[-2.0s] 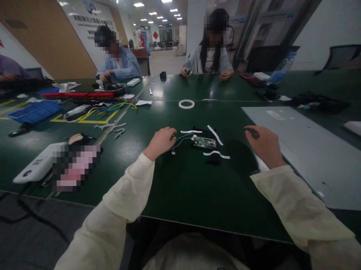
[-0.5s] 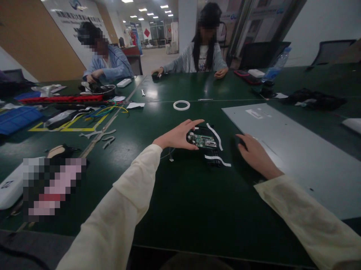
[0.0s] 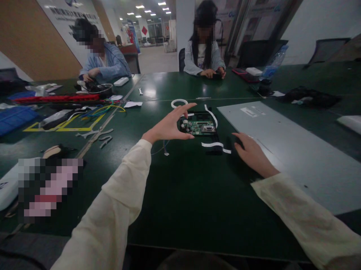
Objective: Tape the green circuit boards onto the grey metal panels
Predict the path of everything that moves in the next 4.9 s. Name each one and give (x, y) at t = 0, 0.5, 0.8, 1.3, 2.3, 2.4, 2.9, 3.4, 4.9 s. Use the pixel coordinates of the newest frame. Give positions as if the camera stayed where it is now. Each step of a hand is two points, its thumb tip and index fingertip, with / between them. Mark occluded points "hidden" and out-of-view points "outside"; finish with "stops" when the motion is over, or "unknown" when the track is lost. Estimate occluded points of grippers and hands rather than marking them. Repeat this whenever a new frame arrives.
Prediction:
green circuit board in black bracket with wires: (200, 127) (199, 119) (200, 124) (210, 134) (204, 155) (204, 155) (203, 155) (201, 156) (199, 156)
grey metal panel: (284, 148) (258, 149) (237, 156) (223, 157) (209, 164) (209, 164) (203, 165) stops
wavy white tape strip: (217, 145) (217, 139) (219, 143) (228, 153) (221, 173) stops
long white tape strip: (213, 116) (212, 108) (214, 112) (223, 123) (220, 147) stops
short white tape strip: hidden hidden hidden hidden (197, 142) (197, 142) (188, 147) stops
left hand: (192, 138)/(196, 105) (191, 133)/(193, 98) (193, 136)/(197, 102) (202, 145)/(205, 115) (198, 169)/(202, 137) (198, 169)/(201, 135) (197, 172)/(197, 132) (168, 167)/(169, 131) (191, 172)/(191, 133)
right hand: (235, 143)/(233, 135) (214, 168)/(208, 157) (206, 193)/(196, 179) (213, 220)/(196, 204) (216, 234)/(199, 226) (215, 233)/(199, 226) (214, 235)/(198, 227) (214, 236)/(199, 229) (209, 166)/(209, 134)

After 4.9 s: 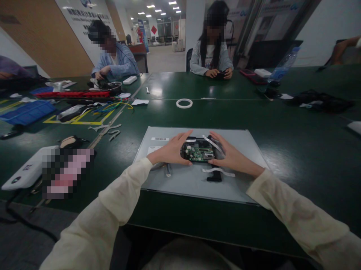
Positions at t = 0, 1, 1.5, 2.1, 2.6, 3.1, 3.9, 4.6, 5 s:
left hand: (191, 166)/(193, 130) (137, 166)/(145, 152) (149, 178)/(153, 169) (139, 181)/(138, 182) (139, 179)/(137, 182) (196, 146)/(198, 143) (206, 145)/(205, 133) (206, 145)/(206, 132) (206, 145)/(207, 136)
right hand: (209, 162)/(210, 133) (219, 147)/(219, 149) (212, 152)/(209, 136) (207, 161)/(202, 134) (210, 159)/(206, 134) (209, 160)/(206, 134) (217, 143)/(218, 148) (212, 142)/(213, 146) (212, 142)/(214, 148)

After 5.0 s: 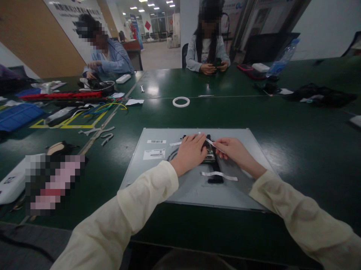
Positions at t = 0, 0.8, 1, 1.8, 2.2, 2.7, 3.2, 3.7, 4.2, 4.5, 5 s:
left hand: (206, 147)/(206, 136) (205, 147)/(204, 134) (205, 147)/(203, 129) (205, 147)/(202, 133) (205, 147)/(202, 132) (205, 147)/(201, 129) (205, 147)/(204, 135) stops
right hand: (212, 144)/(215, 149) (217, 142)/(216, 136) (217, 137)/(217, 132) (218, 145)/(216, 141) (217, 139)/(217, 138) (215, 136)/(216, 135) (215, 141)/(216, 139) (217, 147)/(215, 141) (217, 150)/(218, 144) (220, 154)/(219, 147) (221, 176)/(223, 178)

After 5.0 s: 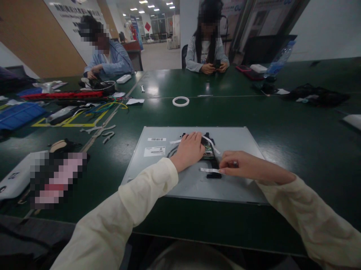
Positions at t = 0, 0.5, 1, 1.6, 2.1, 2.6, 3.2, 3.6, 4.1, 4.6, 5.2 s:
wavy white tape strip: (217, 171) (222, 164) (220, 165) (218, 165) (216, 166) (215, 166) (206, 169) (206, 169) (206, 169) hidden hidden
short white tape strip: (175, 142) (175, 142) (175, 142) (175, 142) (175, 142) (175, 142) (185, 141) (184, 141) (181, 137) (183, 139) (182, 141)
left hand: (202, 144)/(202, 136) (204, 141)/(206, 129) (216, 166)/(211, 173) (210, 163)/(206, 167) (210, 165)/(205, 167) (197, 165)/(194, 169) (182, 140)/(181, 141) (180, 139)/(181, 143) (181, 133)/(181, 137) (182, 139)/(180, 143) (180, 141)/(175, 143)
right hand: (218, 171)/(221, 174) (221, 165)/(224, 170) (224, 165)/(219, 168) (223, 161)/(220, 160) (221, 164)/(220, 161) (230, 163)/(230, 162) (202, 150)/(197, 146) (197, 154)/(191, 147) (197, 153)/(193, 145) (187, 155)/(187, 140) (187, 158)/(186, 142)

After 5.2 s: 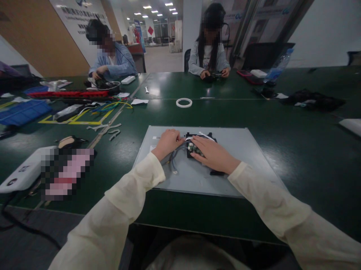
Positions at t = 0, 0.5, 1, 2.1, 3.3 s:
green circuit board in black bracket with wires: (201, 149) (201, 148) (314, 136) stops
grey metal panel: (201, 157) (201, 157) (201, 157) (264, 157) (304, 142)
left hand: (184, 140)/(179, 141) (177, 141)/(174, 143) (175, 140)/(174, 143) (173, 134)/(171, 138) (173, 139)/(172, 142)
right hand: (192, 155)/(190, 141) (192, 155)/(190, 141) (194, 182)/(184, 163) (223, 160)/(215, 149) (262, 129)/(261, 125)

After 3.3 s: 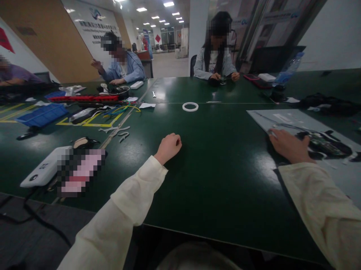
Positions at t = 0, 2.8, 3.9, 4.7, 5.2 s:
green circuit board in black bracket with wires: (325, 145) (325, 145) hidden (256, 126) (215, 144)
grey metal panel: (319, 148) outside stops
left hand: (180, 142)/(179, 145) (193, 151)/(197, 143) unknown

